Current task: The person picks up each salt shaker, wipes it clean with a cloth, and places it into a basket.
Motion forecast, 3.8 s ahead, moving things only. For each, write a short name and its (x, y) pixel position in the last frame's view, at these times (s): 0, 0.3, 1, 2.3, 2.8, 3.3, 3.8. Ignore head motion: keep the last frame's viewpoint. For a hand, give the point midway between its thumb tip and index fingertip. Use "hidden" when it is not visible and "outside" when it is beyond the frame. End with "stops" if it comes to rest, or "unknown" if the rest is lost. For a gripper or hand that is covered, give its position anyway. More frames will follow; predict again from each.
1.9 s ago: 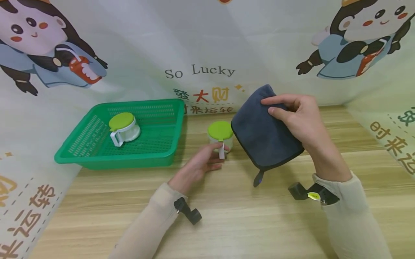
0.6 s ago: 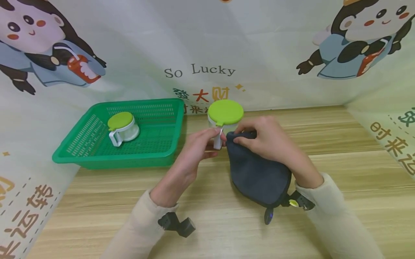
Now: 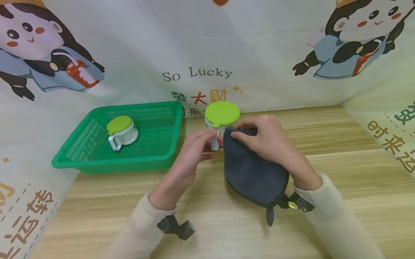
dark gray cloth: (255, 169) (258, 171) (259, 162) (258, 161) (259, 156) (245, 162) (251, 151)
right hand: (225, 134) (225, 137) (230, 127) (233, 123) (236, 120) (227, 126) (235, 118)

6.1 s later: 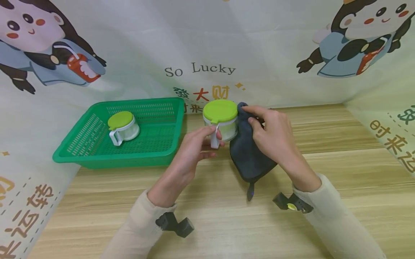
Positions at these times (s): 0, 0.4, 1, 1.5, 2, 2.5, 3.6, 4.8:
salt shaker with green lid: (220, 120) (219, 120) (225, 123) (226, 124) (225, 124) (224, 123) (225, 126) (229, 128)
left hand: (212, 132) (212, 132) (216, 136) (216, 136) (216, 135) (216, 136) (217, 138) (219, 140)

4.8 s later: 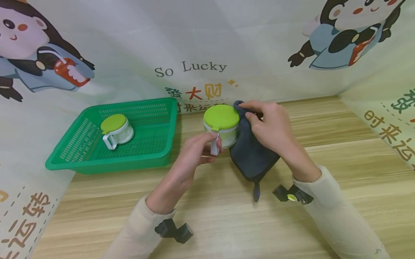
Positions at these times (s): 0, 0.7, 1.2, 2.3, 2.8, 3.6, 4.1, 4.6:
salt shaker with green lid: (221, 127) (229, 127) (219, 124) (209, 119) (231, 129) (250, 151) (249, 149) (247, 147)
dark gray cloth: (253, 145) (259, 141) (250, 143) (233, 130) (255, 134) (270, 139) (272, 140) (276, 141)
left hand: (212, 139) (213, 141) (207, 136) (203, 133) (208, 143) (216, 153) stops
right hand: (235, 110) (240, 106) (231, 112) (223, 113) (238, 106) (237, 120) (243, 118) (249, 115)

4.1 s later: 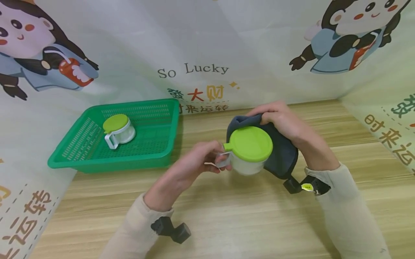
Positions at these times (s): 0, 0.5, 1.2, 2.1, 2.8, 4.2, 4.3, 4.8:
salt shaker with green lid: (250, 150) (248, 148) (242, 140) (211, 117) (166, 113) (151, 123) (150, 124) (148, 127)
dark gray cloth: (273, 142) (277, 143) (269, 141) (253, 140) (253, 138) (258, 134) (258, 134) (262, 134)
left hand: (215, 154) (214, 153) (209, 146) (195, 131) (153, 124) (148, 125) (147, 126) (144, 134)
right hand: (244, 119) (250, 117) (246, 114) (239, 113) (243, 109) (249, 106) stops

